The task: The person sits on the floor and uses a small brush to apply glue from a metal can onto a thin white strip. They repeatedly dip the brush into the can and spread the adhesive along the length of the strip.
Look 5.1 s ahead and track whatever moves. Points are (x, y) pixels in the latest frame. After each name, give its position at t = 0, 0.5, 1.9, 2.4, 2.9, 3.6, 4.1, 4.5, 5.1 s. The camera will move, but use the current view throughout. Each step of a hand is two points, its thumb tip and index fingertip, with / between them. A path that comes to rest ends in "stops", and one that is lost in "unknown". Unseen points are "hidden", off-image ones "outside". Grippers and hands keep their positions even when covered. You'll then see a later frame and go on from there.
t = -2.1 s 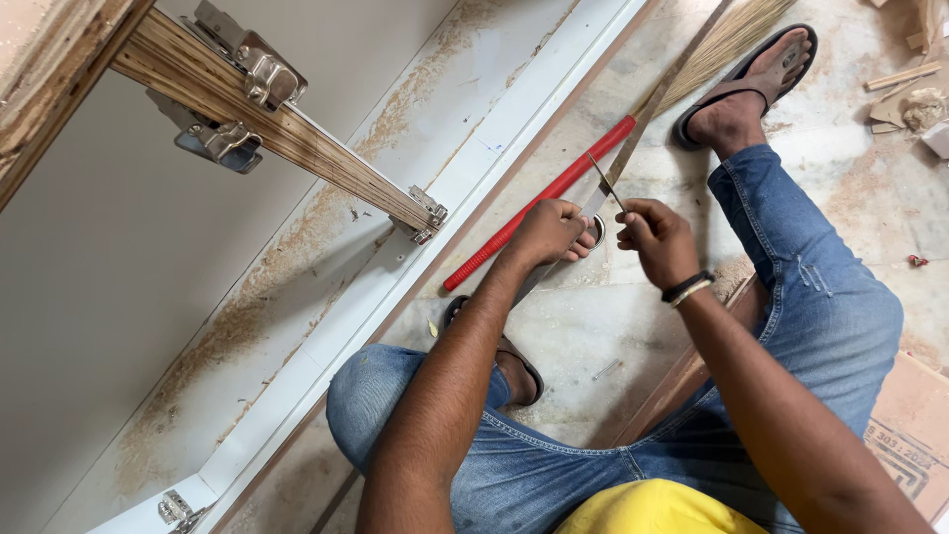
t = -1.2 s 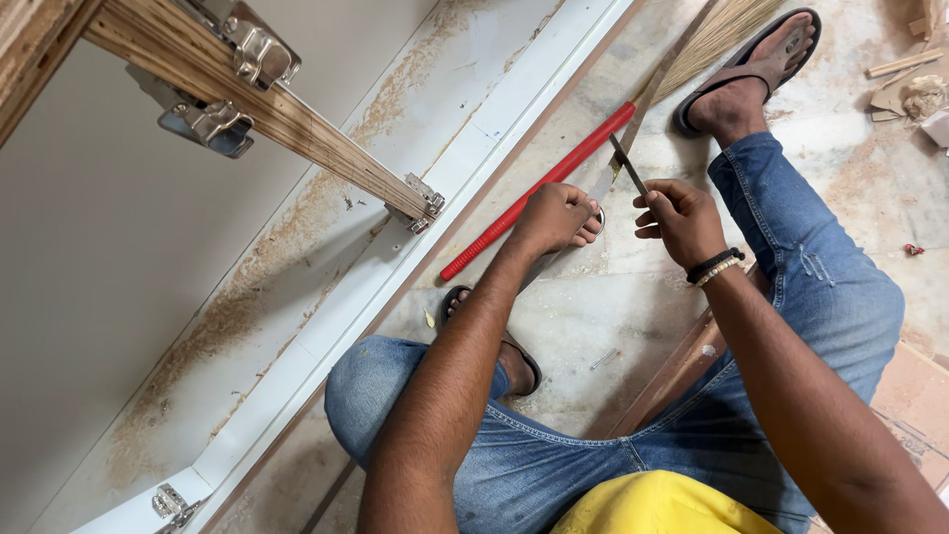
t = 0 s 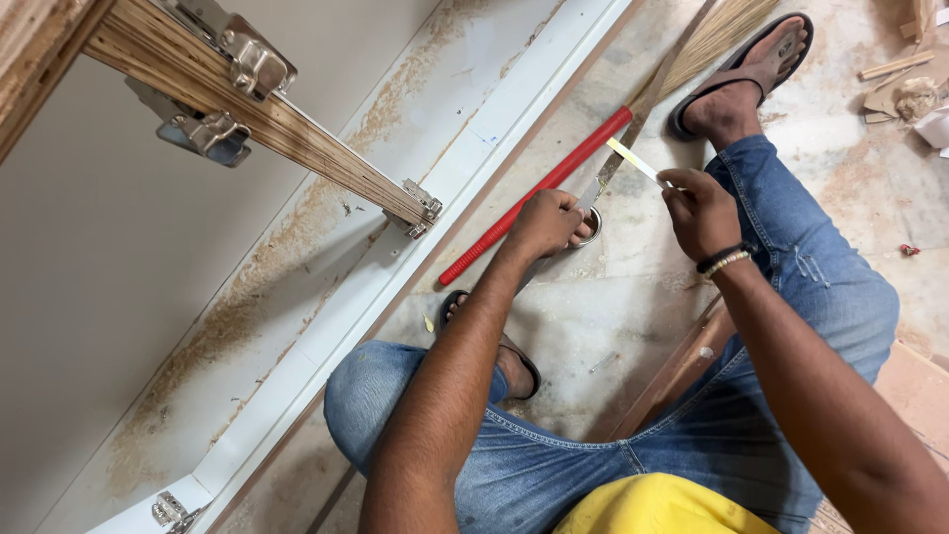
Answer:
long thin edge-banding strip: (587, 194) (586, 193) (584, 201) (582, 214) (564, 253) (568, 242) (565, 243) (576, 242) (570, 249)
small flat glue applicator stick: (639, 163) (631, 147) (642, 229) (602, 198) (599, 229) (597, 205) (597, 243) (627, 209) (614, 192)
left hand: (583, 212)/(585, 217) (580, 211)/(582, 217) (572, 224)/(574, 223) (573, 230)/(573, 227) (579, 225)/(575, 227) (581, 219)/(578, 217) (572, 222)/(573, 201) (580, 227)/(579, 204) (581, 226)/(576, 200)
right hand: (666, 192)/(663, 177) (658, 173)/(654, 163) (658, 259)/(650, 248) (622, 227)/(614, 219) (606, 267)/(607, 252) (614, 234)/(606, 222) (605, 277)/(604, 260) (633, 228)/(626, 215) (633, 221)/(622, 213)

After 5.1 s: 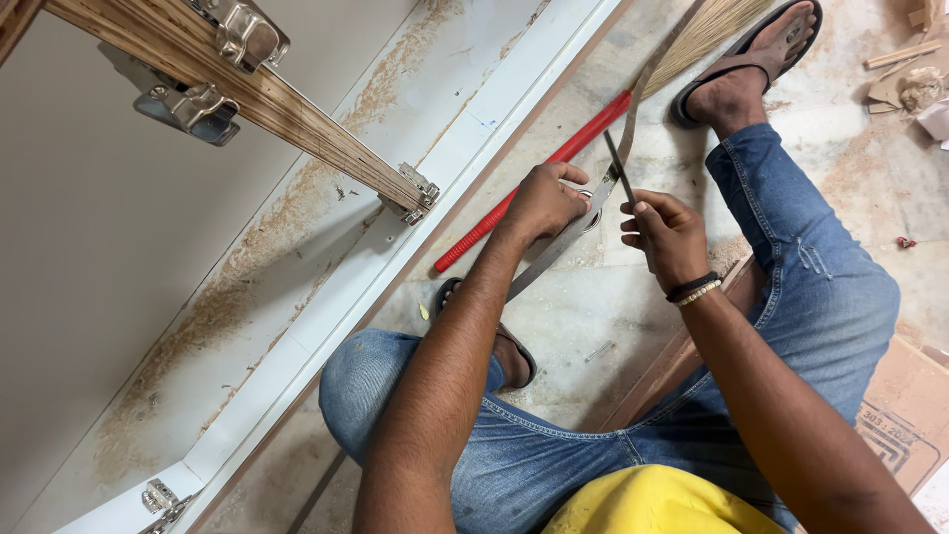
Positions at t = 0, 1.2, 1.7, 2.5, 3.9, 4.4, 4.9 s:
long thin edge-banding strip: (574, 231) (576, 226) (609, 202) (576, 202) (464, 274) (470, 265) (478, 246)
small flat glue applicator stick: (621, 174) (608, 225) (624, 203) (608, 160) (588, 212) (589, 209) (600, 221)
left hand: (587, 208)/(581, 181) (584, 200)/(571, 168) (596, 204)/(584, 186) (564, 184)/(544, 186) (452, 300)/(450, 299) (462, 289)/(448, 280) (483, 268)/(456, 247)
right hand: (640, 204)/(628, 196) (625, 261)/(624, 248) (636, 228)/(627, 211) (624, 193)/(612, 182) (614, 213)/(607, 210) (614, 223)/(614, 213) (620, 231)/(612, 232)

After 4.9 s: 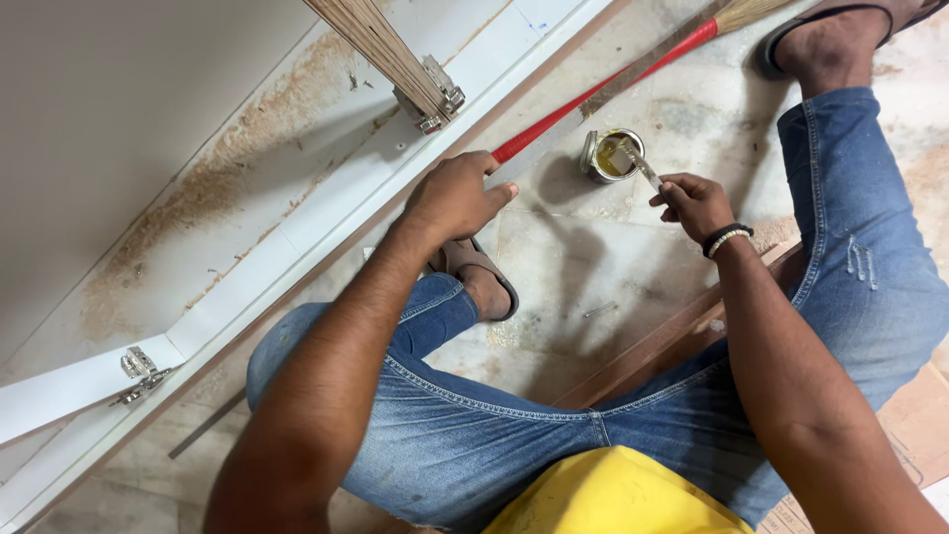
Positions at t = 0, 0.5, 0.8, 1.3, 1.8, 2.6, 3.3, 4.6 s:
small flat glue applicator stick: (647, 171) (642, 177) (648, 176) (661, 161) (605, 158) (581, 173) (581, 184) (628, 159)
left hand: (511, 190)/(488, 163) (501, 186)/(485, 162) (502, 185)/(486, 162) (503, 180)/(490, 172) (510, 181)/(504, 190) stops
right hand: (665, 185)/(656, 185) (659, 200)/(646, 200) (659, 195)/(647, 197) (673, 176)/(649, 173) (622, 194)/(614, 159) (607, 216)/(600, 184) (610, 208)/(591, 209) (644, 191)/(643, 187)

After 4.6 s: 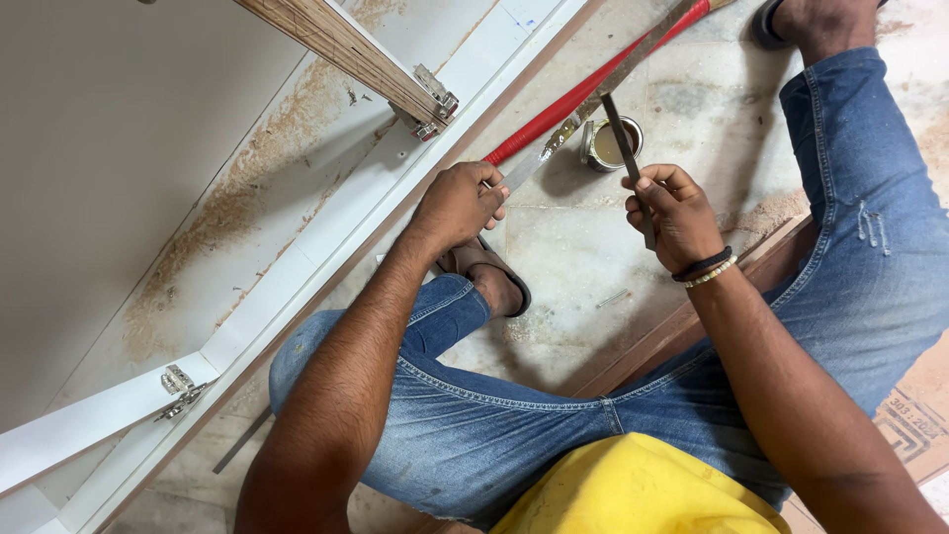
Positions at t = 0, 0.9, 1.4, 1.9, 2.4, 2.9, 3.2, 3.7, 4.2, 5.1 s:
small flat glue applicator stick: (624, 148) (596, 137) (575, 136) (558, 179) (602, 124) (585, 137) (573, 143) (557, 147) (555, 194) (541, 160)
left hand: (505, 190)/(502, 196) (508, 193)/(504, 201) (508, 191)/(505, 200) (510, 186)/(507, 193) (518, 187)/(513, 195) (523, 186)/(519, 195) (524, 186)/(521, 194) (522, 186)/(520, 192) (511, 192)/(517, 173) (523, 194)/(520, 185)
right hand: (643, 180)/(642, 176) (620, 170)/(612, 159) (600, 164)/(590, 161) (567, 226)/(570, 211) (623, 150)/(615, 143) (607, 164)/(594, 158) (597, 170)/(585, 166) (581, 183)/(571, 171) (569, 243)/(571, 224) (559, 204)/(555, 191)

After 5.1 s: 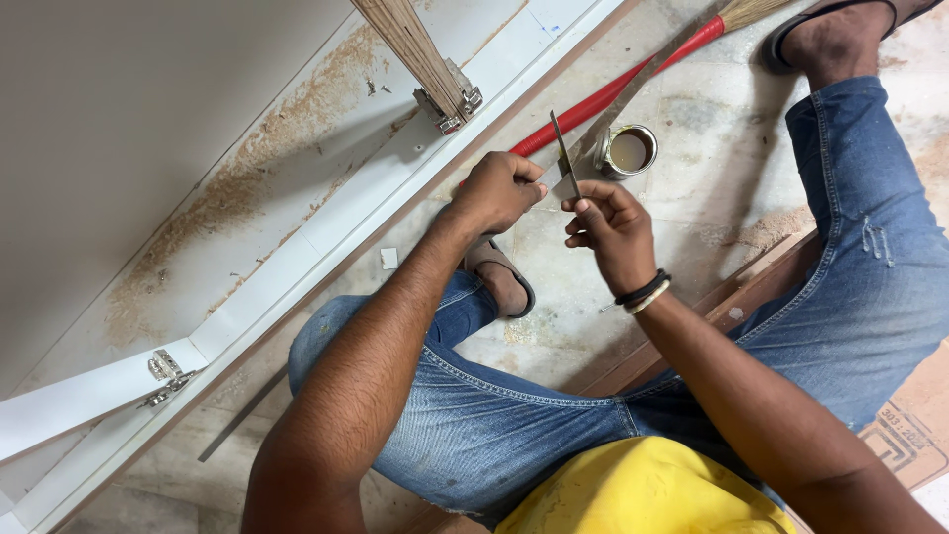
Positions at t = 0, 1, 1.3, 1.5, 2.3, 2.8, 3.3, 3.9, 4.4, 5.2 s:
small flat glue applicator stick: (566, 159) (572, 159) (573, 154) (567, 169) (577, 173) (565, 174) (563, 179) (585, 150) (605, 140) (607, 171)
left hand: (547, 190)/(543, 182) (538, 192)/(538, 176) (541, 179)/(541, 164) (534, 186)/(540, 155) (540, 195)/(530, 170) (535, 189)/(529, 146) (538, 189)/(541, 148) (540, 197)/(530, 194) (549, 191)/(540, 192) (554, 191)/(551, 166)
right hand: (582, 202)/(577, 189) (586, 204)/(580, 191) (564, 205)/(576, 184) (558, 221)/(570, 201) (591, 213)/(585, 202) (557, 225)/(566, 206) (562, 220)/(565, 198) (585, 194)/(587, 178) (621, 182)/(615, 173) (617, 218)/(620, 206)

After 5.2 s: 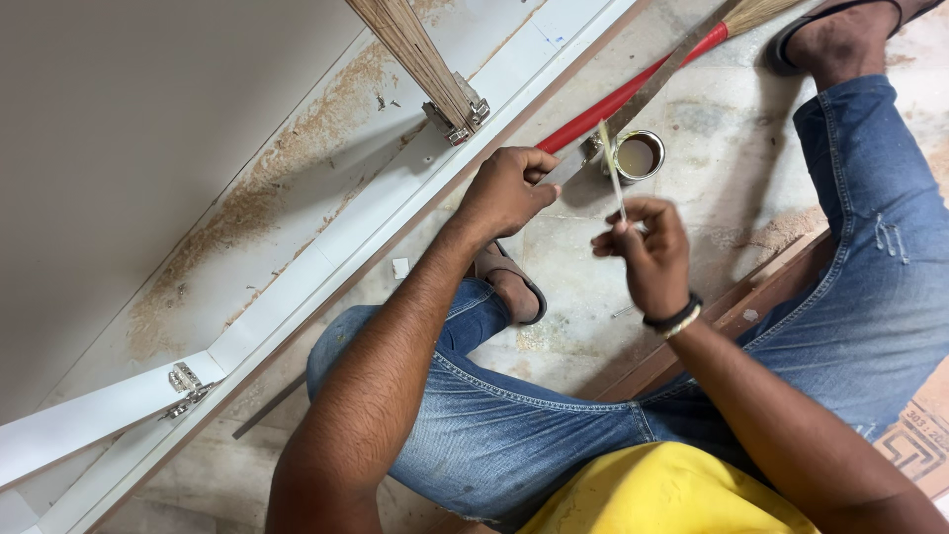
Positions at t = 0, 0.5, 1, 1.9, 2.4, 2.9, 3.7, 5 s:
small flat glue applicator stick: (612, 172) (589, 149) (598, 143) (592, 153) (580, 157) (590, 221) (581, 165) (596, 161)
left hand: (559, 194)/(556, 169) (564, 197)/(560, 171) (565, 194)/(566, 174) (550, 204)/(561, 184) (551, 203)/(554, 181) (541, 199)/(548, 173) (552, 205)/(556, 187) (567, 209)/(554, 193)
right hand: (623, 219)/(626, 207) (604, 198)/(605, 185) (596, 193)/(606, 179) (613, 189)/(606, 184) (582, 206)/(590, 189) (606, 266)/(607, 251) (601, 208)/(594, 199) (613, 204)/(608, 193)

